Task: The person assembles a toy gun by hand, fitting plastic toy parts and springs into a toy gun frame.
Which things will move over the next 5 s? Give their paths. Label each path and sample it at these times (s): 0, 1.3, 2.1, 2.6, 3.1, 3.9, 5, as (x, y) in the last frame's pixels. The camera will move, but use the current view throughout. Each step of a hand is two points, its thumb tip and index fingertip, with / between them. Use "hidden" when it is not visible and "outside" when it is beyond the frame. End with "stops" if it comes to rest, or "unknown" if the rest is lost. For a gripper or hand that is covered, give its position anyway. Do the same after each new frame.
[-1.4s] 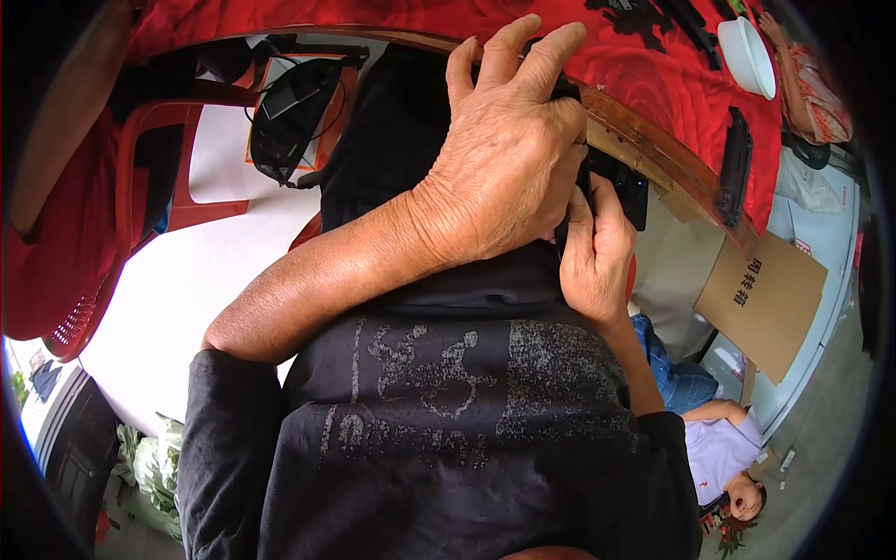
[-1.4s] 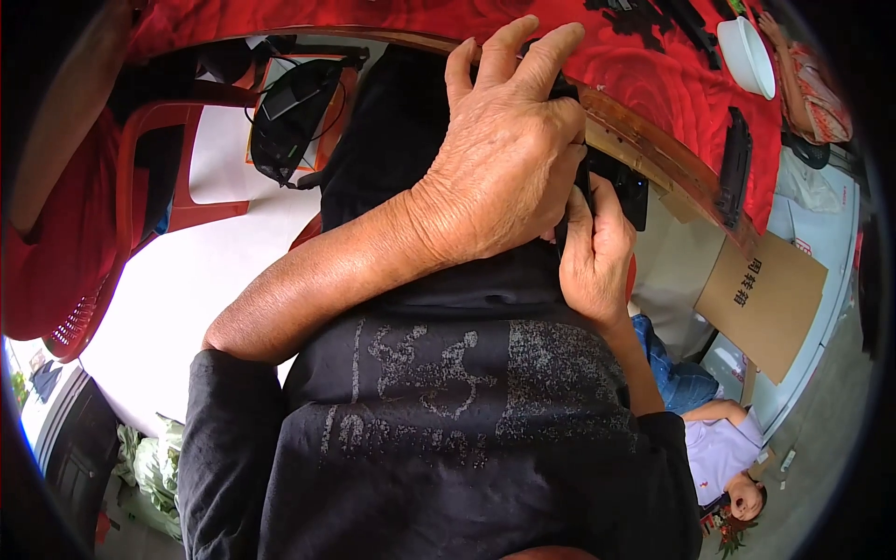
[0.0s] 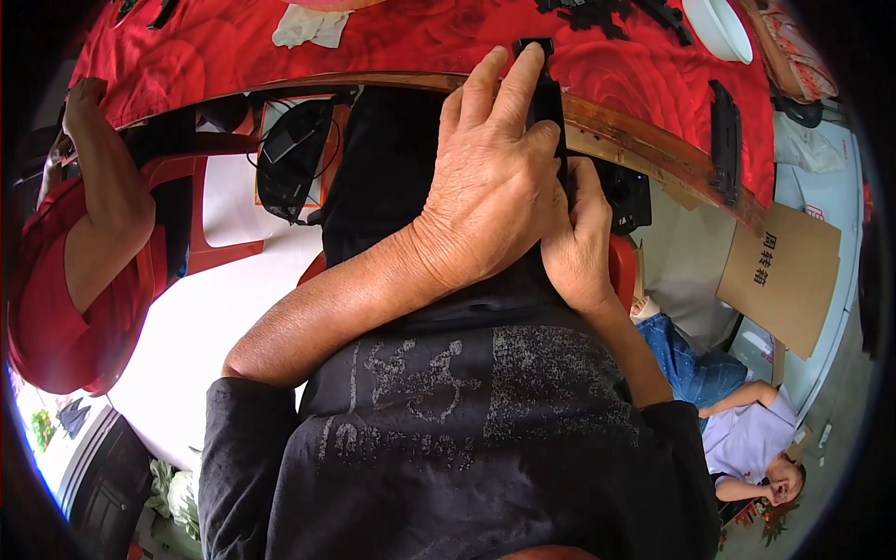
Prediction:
black plastic toy gun slide: (547, 119) (551, 106) (567, 145) (571, 128) (570, 127) (567, 125) (562, 124)
left hand: (540, 168)/(547, 133) (543, 154)/(530, 99) (538, 170)/(543, 138) (530, 193)/(548, 148) (532, 201)/(553, 149) (533, 193)/(534, 139) (534, 200)/(541, 139)
right hand: (551, 178)/(551, 169) (543, 154)/(544, 138) (606, 137)/(555, 114) (613, 121)/(567, 97) (611, 122)/(570, 95) (604, 120)/(567, 92) (602, 121)/(557, 94)

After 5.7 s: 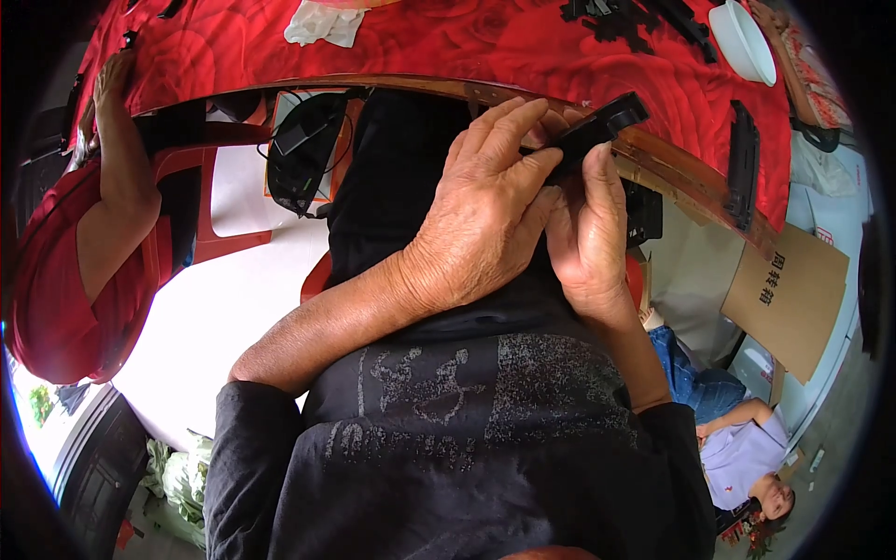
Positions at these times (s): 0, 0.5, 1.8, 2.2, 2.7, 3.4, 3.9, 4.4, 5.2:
black plastic toy gun slide: (577, 143) (576, 140) (563, 142) (554, 144) (550, 147) (549, 153) (549, 155) (553, 147) (548, 153)
left hand: (541, 192)/(556, 155) (543, 202)/(555, 155) (539, 167)/(523, 151) (540, 175)/(517, 168) (535, 174)/(515, 169) (522, 184)/(519, 170) (524, 187)/(516, 173) (537, 176)/(528, 161) (532, 185)/(525, 169)
right hand: (610, 143)/(568, 114) (605, 147)/(561, 113) (593, 148)/(551, 117) (582, 150)/(540, 124) (577, 152)/(528, 130) (578, 154)/(531, 135) (572, 155)/(529, 140) (570, 156)/(537, 141) (562, 161)/(530, 145)

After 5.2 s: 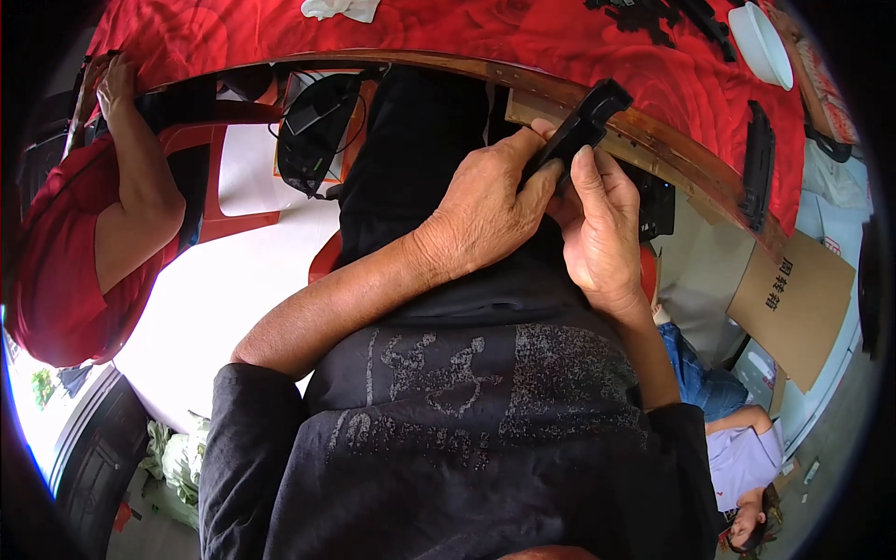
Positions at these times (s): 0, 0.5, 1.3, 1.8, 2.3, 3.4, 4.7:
black plastic toy gun slide: (570, 139) (568, 144) (568, 149) (577, 166) (568, 199) (562, 202) (547, 232)
left hand: (552, 170)/(545, 154) (540, 183)/(547, 150) (533, 202)/(537, 169) (534, 192)/(553, 157) (536, 214)/(564, 185) (543, 219)/(543, 199) (515, 235)/(517, 218)
right hand: (585, 146)/(551, 129) (583, 149)/(548, 134) (588, 150)/(554, 135) (640, 154)/(667, 117) (596, 201)/(579, 176) (584, 209)/(568, 194) (563, 237)/(559, 222)

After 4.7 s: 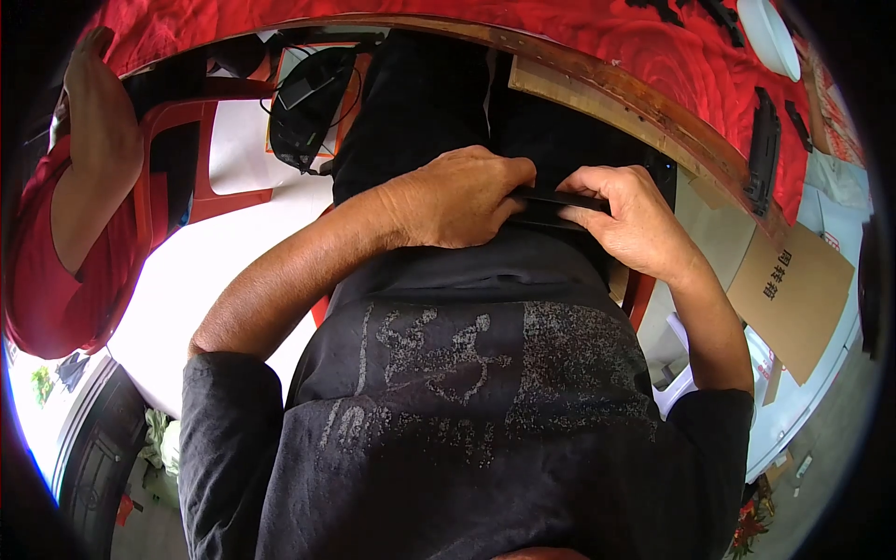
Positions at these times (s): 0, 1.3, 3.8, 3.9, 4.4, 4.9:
black plastic toy gun slide: (550, 204) (554, 205) (556, 157) (563, 149) (581, 145) (614, 134)
left hand: (517, 206)/(519, 190) (540, 219)/(519, 197) (513, 140)/(505, 116) (523, 116)/(522, 96) (555, 86)/(564, 78) (609, 70)/(620, 60)
right hand: (567, 210)/(562, 195) (568, 213)/(559, 196) (595, 188)/(583, 164) (600, 185)/(587, 160) (603, 177)/(606, 179) (627, 170)/(624, 177)

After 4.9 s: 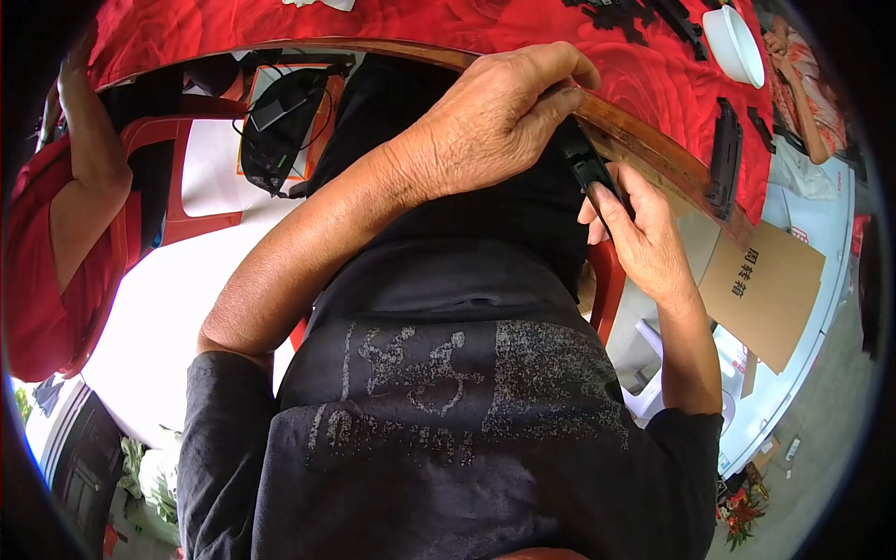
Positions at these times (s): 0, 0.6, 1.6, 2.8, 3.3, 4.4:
black plastic toy gun slide: (580, 154) (601, 157) (581, 156) (592, 147) (599, 145) (622, 120)
left hand: (576, 94)/(586, 83) (596, 102)/(616, 82) (573, 112)/(594, 99) (583, 75)/(599, 70) (600, 77)/(616, 70) (600, 158)/(612, 117)
right hand: (592, 187)/(589, 193) (598, 182)/(590, 181) (570, 163)/(568, 182) (608, 185)/(589, 158) (613, 194)/(594, 161) (628, 197)/(631, 156)

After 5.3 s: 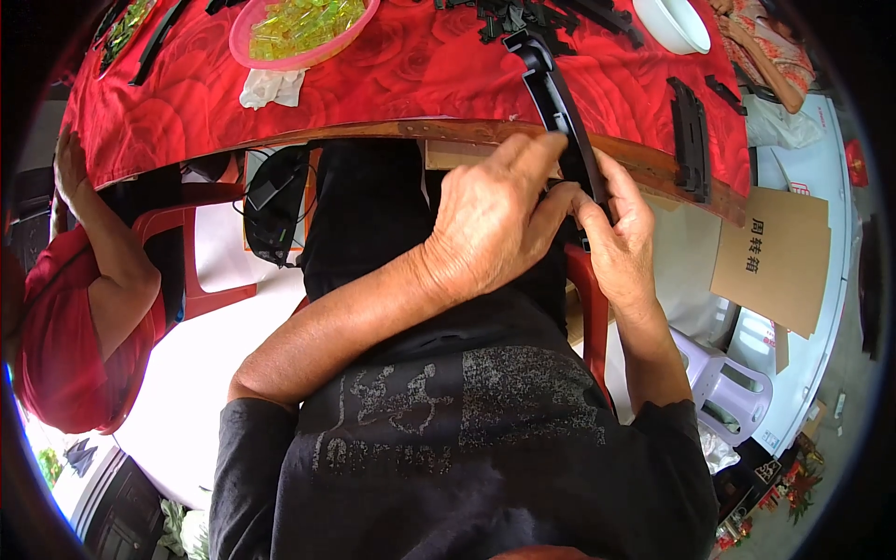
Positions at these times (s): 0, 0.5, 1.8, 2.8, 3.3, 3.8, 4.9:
black plastic toy gun slide: (564, 126) (555, 123) (553, 130) (611, 129) (682, 116) (675, 105) (675, 105)
long black plastic toy gun part: (603, 15) (603, 15) (603, 15) (603, 15) (603, 15) outside outside
left hand: (559, 192)/(554, 136) (551, 256)/(555, 170) (550, 234)/(561, 141) (537, 214)/(561, 140) (418, 195)/(430, 179) (401, 196)/(403, 176) (407, 191)/(407, 183)
right hand: (571, 197)/(575, 153) (561, 196)/(574, 150) (566, 199)/(577, 157) (604, 187)/(618, 154) (670, 138)/(676, 119) (591, 10)/outside outside

